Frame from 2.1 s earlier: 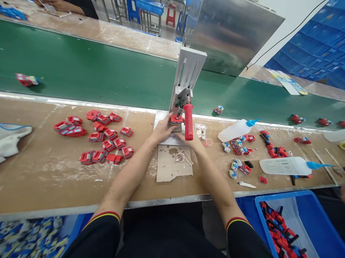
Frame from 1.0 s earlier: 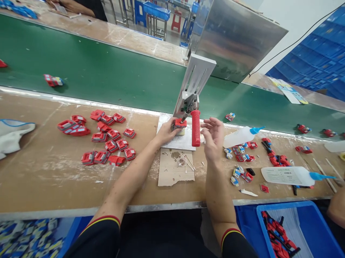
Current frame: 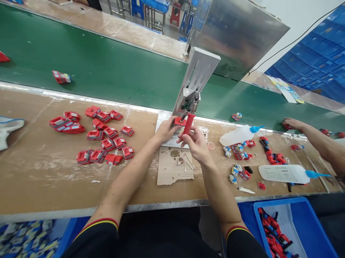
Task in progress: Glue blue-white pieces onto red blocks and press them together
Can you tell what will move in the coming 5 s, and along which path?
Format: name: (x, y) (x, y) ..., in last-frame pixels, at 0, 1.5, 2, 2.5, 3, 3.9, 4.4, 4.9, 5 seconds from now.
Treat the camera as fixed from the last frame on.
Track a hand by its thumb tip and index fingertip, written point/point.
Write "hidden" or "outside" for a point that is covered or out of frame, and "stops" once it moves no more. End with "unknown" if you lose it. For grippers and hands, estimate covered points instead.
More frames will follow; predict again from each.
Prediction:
red block with grey stripe: (127, 131) (160, 139) (173, 156) (175, 161) (172, 158) (173, 156) (171, 155) (164, 149) (163, 148)
cotton swab: hidden (183, 160) (195, 153) (183, 156) (193, 154) (182, 158) (185, 157) hidden hidden
left hand: (178, 126)/(179, 119) (162, 143)/(159, 135) (179, 162)/(176, 153) (181, 167)/(179, 155) (178, 161)/(176, 153) (177, 159)/(179, 153) (176, 158)/(178, 152) (168, 152)/(168, 145) (167, 151)/(166, 142)
right hand: (180, 133)/(183, 128) (182, 158)/(180, 162) (203, 152)/(204, 153) (187, 155)/(189, 156) (196, 155)/(199, 156) (184, 159)/(188, 159) (190, 156)/(194, 159) (222, 145)/(220, 144) (238, 148)/(236, 148)

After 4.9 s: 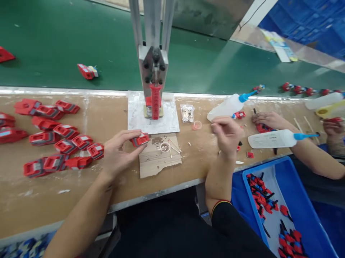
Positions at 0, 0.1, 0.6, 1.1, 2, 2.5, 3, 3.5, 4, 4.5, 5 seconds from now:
red press lever handle: (156, 102) (156, 102) (156, 102) (156, 102) (156, 102) (156, 102) (157, 103) outside outside outside outside
red block with blue-white piece attached: (149, 105) (149, 105) (149, 105) (149, 105) (149, 105) (149, 105) (149, 105) (149, 105) (163, 102) (180, 89) (198, 94)
red block with grey stripe: (141, 140) (138, 139) (129, 147) (134, 166) (130, 156) (112, 140) (132, 93) (133, 93) (132, 95) (150, 101) (154, 101)
blue-white toy piece: (223, 146) (223, 146) (224, 146) (174, 152) (142, 161) (126, 146) (135, 101) (136, 101) (135, 103) (153, 110) (156, 111)
left hand: (144, 143)/(142, 134) (144, 142)/(138, 132) (132, 148)/(121, 134) (136, 169)/(143, 141) (138, 159)/(144, 143) (125, 144)/(125, 125) (145, 95)/(141, 87) (144, 96)/(140, 86) (142, 95)/(137, 86) (154, 109)/(147, 85) (155, 109)/(151, 90)
right hand: (206, 124)/(204, 123) (225, 124)/(223, 123) (223, 146)/(219, 142) (173, 165)/(177, 154) (143, 166)/(130, 158) (138, 155)/(142, 133) (149, 128)/(145, 122) unknown

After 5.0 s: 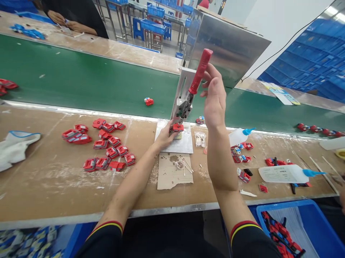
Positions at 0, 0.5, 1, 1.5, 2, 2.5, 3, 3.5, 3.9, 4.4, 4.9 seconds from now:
red press lever handle: (200, 71) (186, 133) (182, 129) stops
red block with grey stripe: (130, 159) (130, 159) (130, 159) (137, 158) (162, 149) (172, 161) (172, 161) (170, 157) (172, 158) (173, 159) (171, 157)
cotton swab: hidden hidden hidden (180, 164) (182, 162) (182, 158) (179, 159) (185, 163) (186, 159) (179, 161) (190, 159)
left hand: (177, 133)/(176, 120) (178, 134)/(177, 123) (170, 134)/(167, 118) (138, 163)/(142, 157) (168, 154)/(164, 139) (176, 168)/(177, 157) (176, 168)/(177, 157) (173, 163)/(174, 155) (176, 163)/(178, 156) (177, 165)/(179, 157) (174, 163)/(175, 156)
right hand: (217, 82)/(205, 68) (178, 136)/(177, 132) (191, 145)/(189, 143) (180, 162)/(176, 166) (183, 163)/(182, 165) (186, 158)/(188, 160) (182, 159)/(184, 161) (184, 163)/(185, 165) (190, 157)/(194, 160) (182, 161)/(186, 162) (188, 160)/(191, 162)

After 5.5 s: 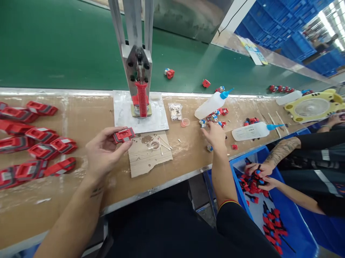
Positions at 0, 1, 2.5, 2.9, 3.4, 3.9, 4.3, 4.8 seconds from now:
red block with grey stripe: (124, 135) (119, 144) (105, 155) (96, 158) (77, 161) (168, 115) (176, 110) (152, 131)
blue-white toy piece: (204, 123) (155, 141) (123, 165) (123, 167) (113, 164) (175, 128) (178, 124) (155, 144)
small bunch of red blocks: outside outside outside outside outside (47, 78) (73, 81) (65, 127)
left hand: (133, 141)/(125, 129) (139, 148)/(136, 135) (132, 168)/(118, 144) (130, 173)/(118, 142) (124, 168)/(109, 142) (96, 82)/(70, 52) (81, 93)/(86, 91) (108, 137)/(119, 114)
right hand: (203, 128)/(205, 125) (155, 149)/(155, 132) (130, 167)/(113, 142) (130, 168)/(116, 163) (126, 163)/(113, 137) (175, 133)/(180, 111) (177, 130)/(180, 110) (152, 151)/(155, 126)

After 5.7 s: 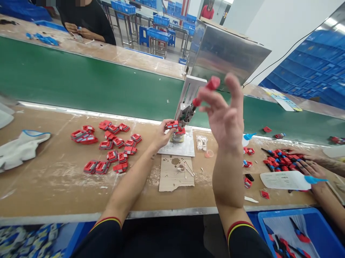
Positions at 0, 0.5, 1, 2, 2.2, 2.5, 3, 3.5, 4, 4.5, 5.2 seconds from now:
red press lever handle: (207, 90) (204, 78) (204, 78) (201, 122) (192, 135) (187, 135) (185, 131) stops
red block with grey stripe: (181, 131) (181, 131) (199, 117) (210, 128) (216, 133) stops
blue-white toy piece: (178, 137) (179, 137) hidden hidden hidden (218, 131) stops
red block with grey stripe: (172, 125) (172, 125) (176, 131) stops
blue-white toy piece: (172, 130) (173, 130) (177, 137) (180, 137) (180, 138) (179, 138) stops
cotton swab: hidden hidden hidden hidden hidden hidden hidden hidden (184, 167) (191, 157) (194, 159)
red block with grey stripe: (136, 138) (136, 138) (136, 138) (136, 138) (136, 138) (136, 138) (137, 132) (138, 126) (165, 148) (175, 161) (163, 152)
left hand: (176, 128)/(173, 122) (176, 128)/(173, 121) (179, 135)/(175, 125) (181, 136)/(178, 128) (181, 135)/(179, 128) (182, 136)/(178, 129) (161, 133)/(156, 127) (146, 132)/(143, 126) (168, 150)/(166, 141) (181, 166)/(178, 157) (161, 142)/(162, 146)
right hand: (226, 114)/(213, 80) (177, 136)/(181, 131) (199, 120)/(198, 117) (199, 136)/(196, 119) (204, 143)/(200, 134) (181, 140)/(179, 137) (193, 150)/(192, 149) (177, 169)/(174, 168) (183, 166)/(181, 170) (195, 158)/(197, 159) (200, 157)/(202, 159)

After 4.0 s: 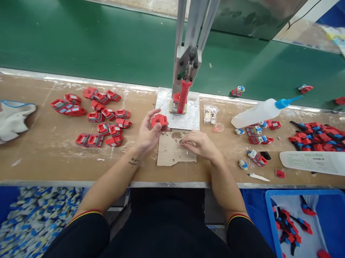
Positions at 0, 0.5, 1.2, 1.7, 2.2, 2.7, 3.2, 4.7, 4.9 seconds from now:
cotton swab: (184, 143) (189, 133) (194, 135) (186, 136) (179, 136) (187, 136) (187, 139) (182, 137) (182, 137)
red block with grey stripe: (159, 121) (171, 136) (155, 125) (172, 140) (171, 142) (169, 140) (165, 132) (171, 139) (170, 139)
left hand: (160, 124)/(161, 113) (179, 142)/(176, 131) (153, 113)/(156, 118) (181, 148)/(179, 137) (181, 149)/(179, 141) (177, 146)/(176, 137) (174, 140)/(172, 130) (178, 146)/(178, 136) (177, 146)/(177, 136)
right hand: (182, 142)/(181, 146) (195, 134)/(198, 135) (202, 134)/(206, 135) (193, 136)/(196, 136) (186, 136)/(189, 138) (196, 137)/(199, 137) (188, 138)/(189, 140) stops

